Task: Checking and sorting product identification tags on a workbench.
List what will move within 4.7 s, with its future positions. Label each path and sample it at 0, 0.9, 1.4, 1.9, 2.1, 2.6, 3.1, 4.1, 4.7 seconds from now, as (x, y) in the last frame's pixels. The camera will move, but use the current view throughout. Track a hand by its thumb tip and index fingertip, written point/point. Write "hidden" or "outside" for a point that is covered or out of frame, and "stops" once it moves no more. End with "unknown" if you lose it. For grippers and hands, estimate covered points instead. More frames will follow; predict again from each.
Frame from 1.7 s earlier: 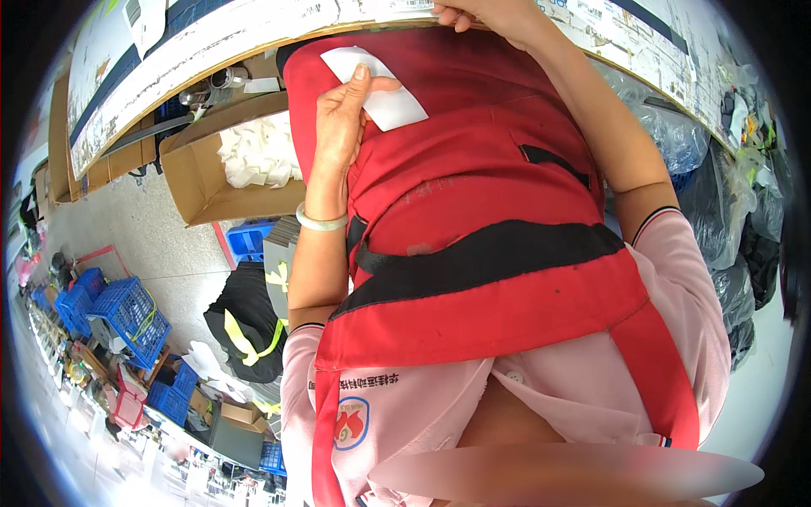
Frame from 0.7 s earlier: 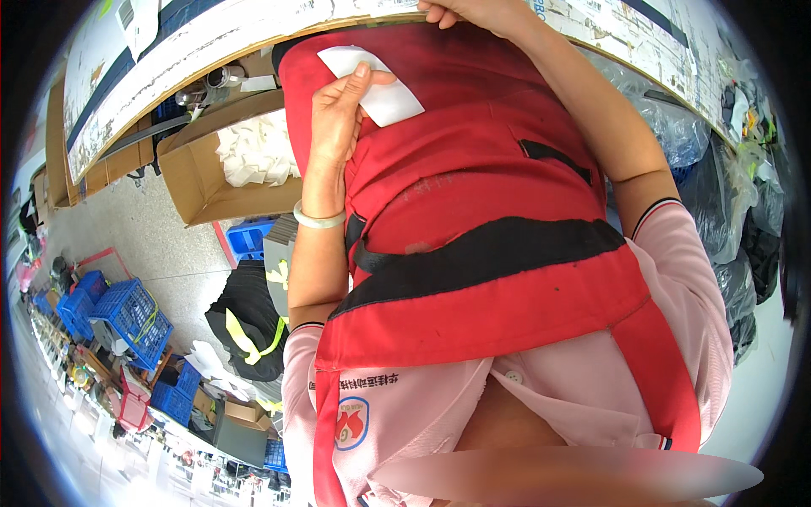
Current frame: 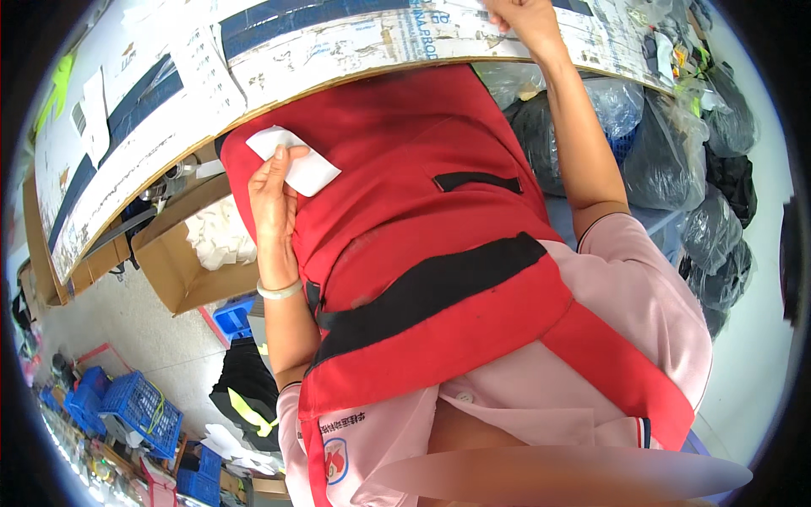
blank white label backing strip: (295, 160) (258, 255) hidden hidden hidden hidden hidden hidden hidden
white barcode sticker strip: (203, 66) (203, 66) (203, 66) (175, 99) (198, 100) (281, 162) (286, 169) (318, 168) (302, 174)
small barcode sticker: hidden hidden hidden hidden hidden (273, 120) (281, 131) (302, 125) (300, 80)
left hand: (280, 147)/(302, 146) (225, 265)/(219, 262) (190, 110)/(180, 115) (176, 101)/(173, 100) (194, 115)/(193, 113) (284, 134)/(292, 129) (294, 138)/(299, 128) (301, 141)/(305, 132) (279, 151)/(288, 144)
right hand: outside/(486, 5) (425, 18)/(423, 12) (361, 103)/(361, 106) (344, 116)/(345, 115) (308, 106)/(310, 101) (299, 108)/(300, 112) (310, 114)/(308, 123) (313, 110)/(315, 111) (314, 62)/(322, 68)

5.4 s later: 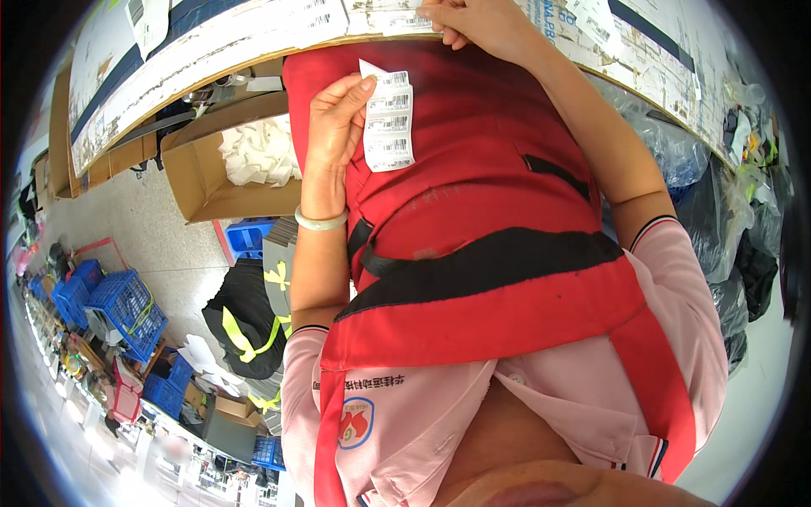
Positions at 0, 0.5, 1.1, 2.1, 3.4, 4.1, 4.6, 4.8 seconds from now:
white barcode sticker strip: (388, 118) (388, 117) (383, 125) (393, 138) (383, 131) stops
white product tag: hidden hidden (450, 30) (450, 30) (450, 30) (503, 20) stops
small barcode sticker: (407, 22) (401, 21) (554, 3) hidden hidden hidden hidden hidden
left hand: (365, 83)/(375, 79) (366, 82)/(375, 79) (357, 86)/(364, 79) (364, 85)/(378, 85) (355, 69)/(378, 75) stops
right hand: (429, 8)/(433, 17) (424, 10)/(434, 22) (583, 7)/(579, 10) (411, 99)/(412, 93) (508, 51)/(515, 16) (528, 40)/(534, 11) (527, 27)/outside (514, 16)/outside

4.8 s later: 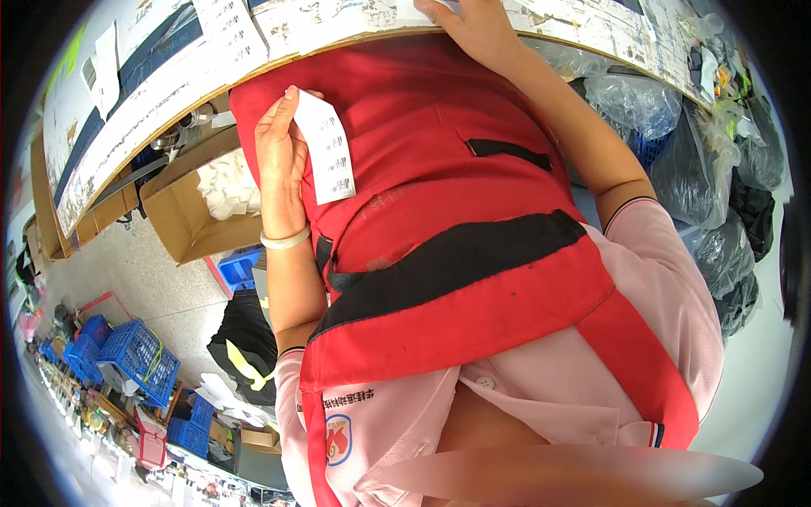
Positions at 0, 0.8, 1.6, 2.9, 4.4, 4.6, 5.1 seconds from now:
white barcode sticker strip: (327, 146) (326, 146) (326, 145) (325, 146) (334, 166) (339, 160) (334, 155)
white product tag: (418, 8) (424, 12) (424, 12) (424, 12) (351, 84) (364, 81) outside
left hand: (288, 92)/(310, 93) (287, 91)/(312, 93) (288, 91)/(310, 92) (287, 91)/(305, 93) (327, 107)/(332, 106) (337, 104)/(342, 103) (307, 100)/(313, 80)
right hand: outside outside (445, 2)/(447, 9) (441, 2)/(446, 11) (378, 41)/(369, 20) (375, 59)/(368, 51) outside

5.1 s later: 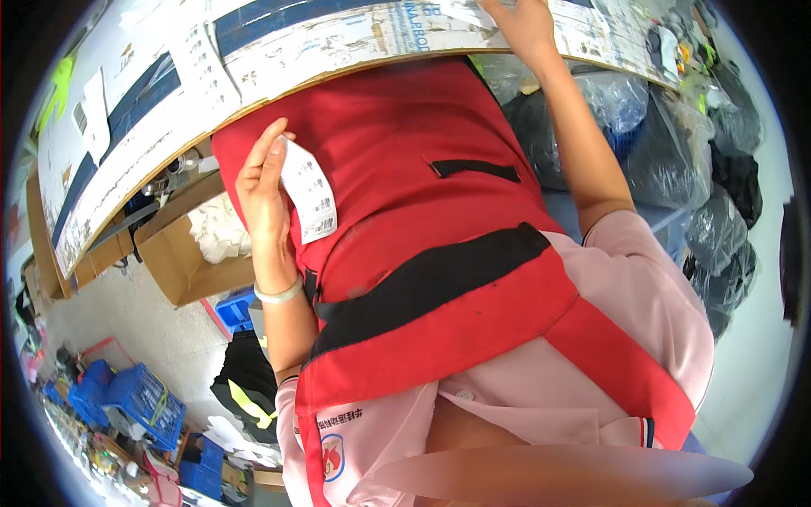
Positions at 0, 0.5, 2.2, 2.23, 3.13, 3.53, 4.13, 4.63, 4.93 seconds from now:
white barcode sticker strip: (309, 190) (299, 174) stops
left hand: (279, 141)/(283, 122) (264, 147)/(256, 122) (277, 137)/(297, 137) stops
right hand: outside (302, 157)/(317, 160) (291, 97)/(248, 57) (290, 96)/(246, 58) (316, 86)/(286, 30) (320, 82)/(296, 32) (302, 53)/(298, 36) (305, 57)/(311, 63) (306, 57)/(312, 63)

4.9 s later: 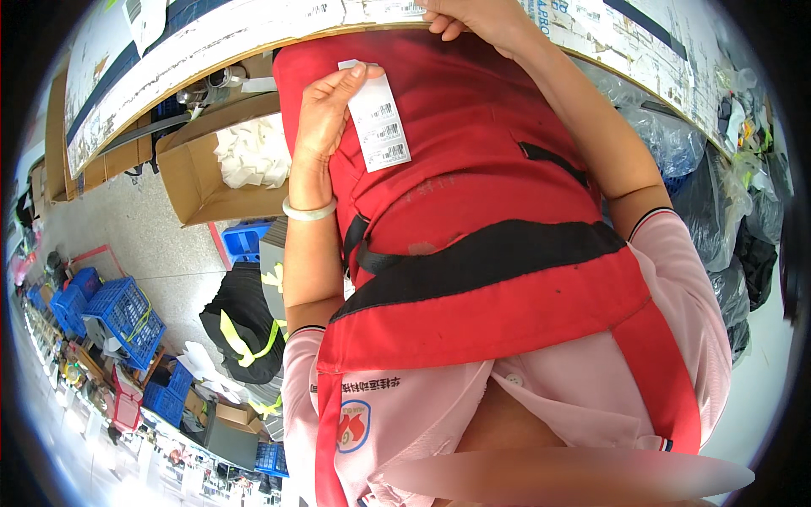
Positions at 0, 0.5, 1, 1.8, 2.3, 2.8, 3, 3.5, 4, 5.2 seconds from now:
white barcode sticker strip: (376, 118) (376, 117) (378, 115) (384, 106) (380, 97) (383, 110) (384, 110) (384, 110) (383, 110) (391, 92)
right hand: (426, 0)/(428, 8) outside/(426, 8) outside/(428, 5) (543, 13)/(547, 11) (395, 73)/(392, 77) (432, 1)/(432, 11) outside/(432, 7) outside/(428, 7) outside/(424, 8) (556, 14)/(560, 11)

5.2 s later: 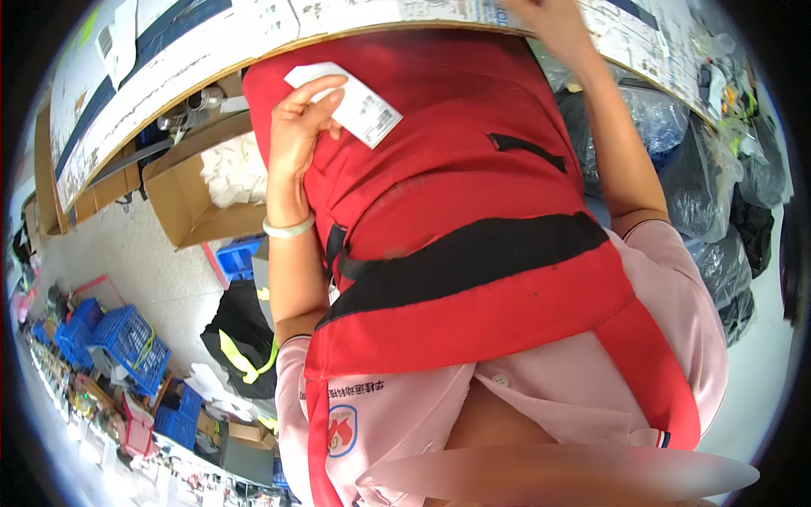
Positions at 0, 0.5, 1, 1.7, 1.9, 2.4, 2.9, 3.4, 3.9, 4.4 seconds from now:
white barcode sticker strip: (351, 103) (329, 95) (337, 105) (340, 112) (340, 112) (341, 111) (337, 107) (333, 96) (319, 88) (331, 100)
left hand: (339, 97)/(342, 82) (333, 97)/(337, 94) (304, 82)/(340, 95) (316, 85)/(342, 93) (317, 85)/(341, 94) (319, 86)/(342, 93) (334, 100)/(338, 86) (329, 92)/(336, 82) (339, 98)/(343, 96) (306, 80)/(342, 93)
right hand: outside (351, 88)/(352, 89) (368, 14)/(377, 24) (368, 5)/(375, 12) (369, 4)/(376, 12) (368, 5)/(375, 14) outside (370, 110)/(382, 114) (352, 74)/(349, 75) (377, 2)/(381, 10)

